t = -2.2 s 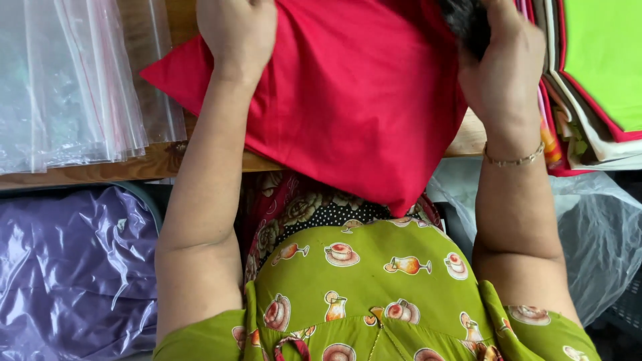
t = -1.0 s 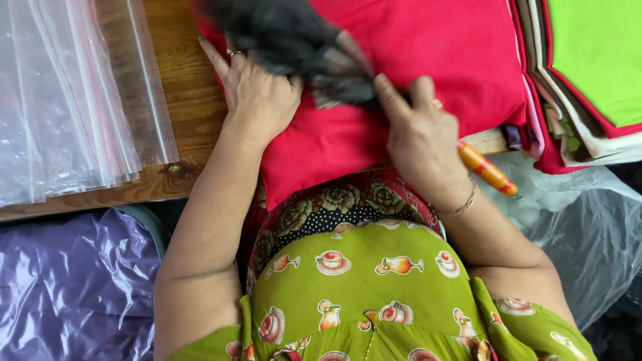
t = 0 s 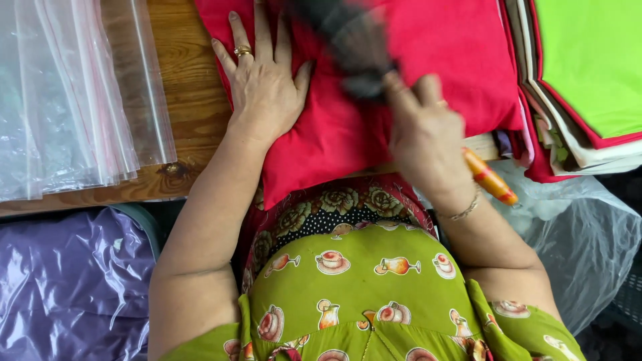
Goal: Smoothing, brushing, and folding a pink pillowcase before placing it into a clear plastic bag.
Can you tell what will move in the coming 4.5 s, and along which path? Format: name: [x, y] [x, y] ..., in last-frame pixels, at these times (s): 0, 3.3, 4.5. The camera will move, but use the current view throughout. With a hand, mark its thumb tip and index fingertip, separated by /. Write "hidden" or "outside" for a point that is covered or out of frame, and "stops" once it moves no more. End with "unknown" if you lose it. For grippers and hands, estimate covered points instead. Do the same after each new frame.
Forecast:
pink pillowcase: [371, 65] [360, 90] [287, 47]
black feather duster with orange handle: [369, 70] [558, 40] [357, 77]
left hand: [310, 61]/[281, 11] [334, 98]/[314, 45] [330, 92]/[308, 53]
right hand: [414, 106]/[401, 65] [581, 50]/[605, 7] [402, 104]/[376, 68]

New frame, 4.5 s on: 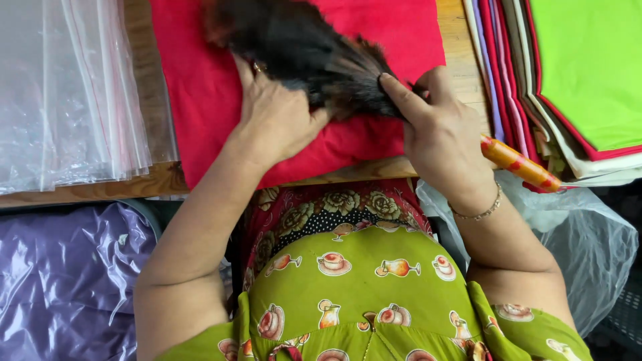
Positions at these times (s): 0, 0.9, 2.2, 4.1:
pink pillowcase: [301, 55] [328, 55] [329, 60] [303, 67]
black feather duster with orange handle: [366, 85] [398, 52] [381, 92] [488, 148]
left hand: [341, 98]/[320, 62] [374, 119]/[362, 55] [324, 110]/[301, 24] [267, 13]/outside
right hand: [408, 112]/[385, 78] [432, 70]/[413, 28] [420, 113]/[405, 81] [328, 15]/outside

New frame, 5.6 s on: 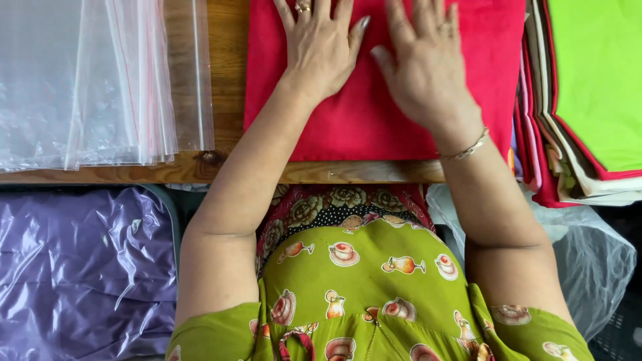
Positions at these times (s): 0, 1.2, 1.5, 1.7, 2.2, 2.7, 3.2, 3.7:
pink pillowcase: [383, 45] [381, 35] [387, 29] [383, 33] [365, 28] [379, 32] stops
clear plastic bag: hidden hidden hidden [39, 109] [37, 105] [34, 109] [42, 104] [172, 84]
right hand: [377, 47]/outside [395, 42]/[420, 6] [396, 46]/[421, 8] [394, 48]/[421, 8] [298, 73]/[291, 11] [302, 68]/[301, 28] stops

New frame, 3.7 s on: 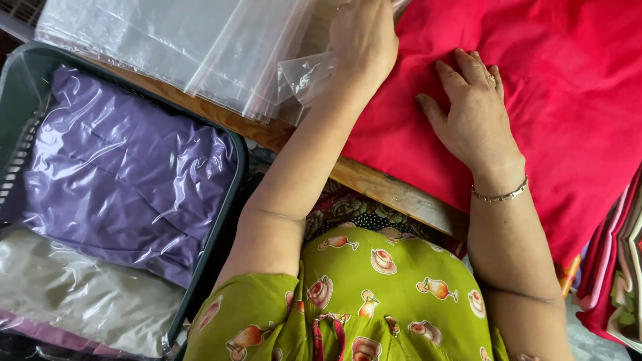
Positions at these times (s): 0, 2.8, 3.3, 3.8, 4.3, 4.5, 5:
pink pillowcase: [512, 100] [510, 110] [523, 134] [553, 137] [557, 150] [543, 145] [549, 152]
clear plastic bag: [301, 60] [403, 41] [390, 47] [395, 44] [412, 75] [403, 59] [397, 49]
left hand: [372, 20]/[384, 16] [448, 83]/[462, 44] [418, 70]/[441, 47] [424, 22]/[422, 19] [431, 68]/[478, 48] [425, 46]/[477, 7] [422, 55]/[500, 1]
right hand: [424, 97]/[441, 63] [533, 56]/[554, 46] [500, 143]/[523, 126] [573, 164]/[582, 127] [597, 154]/[562, 80] [557, 127]/[531, 92] [564, 138]/[545, 131]

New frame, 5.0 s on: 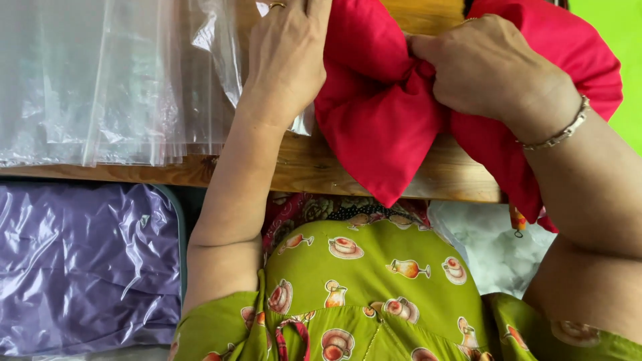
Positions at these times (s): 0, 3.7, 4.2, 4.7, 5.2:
pink pillowcase: [446, 90] hidden [427, 97] [421, 95] [423, 93]
clear plastic bag: [251, 55] [262, 58] [274, 56] [282, 51] [312, 48]
left hand: [291, 46]/outside [320, 52]/[313, 73] [313, 84]/[316, 81] [336, 69]/[319, 45] [299, 66]/[290, 57]

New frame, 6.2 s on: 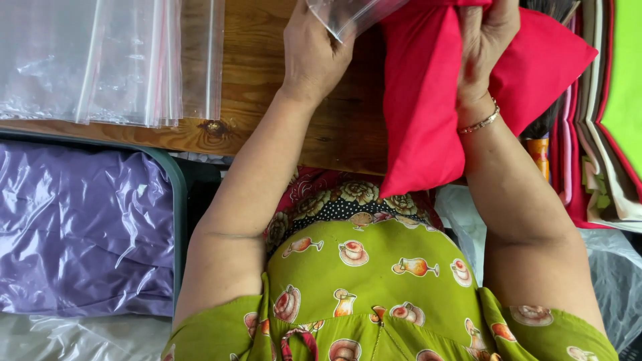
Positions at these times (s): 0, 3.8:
pink pillowcase: [451, 65] [443, 77]
clear plastic bag: [351, 12] [312, 31]
left hand: [345, 16]/[339, 5] [401, 68]/[390, 15]
right hand: outside [539, 36]/[603, 37]

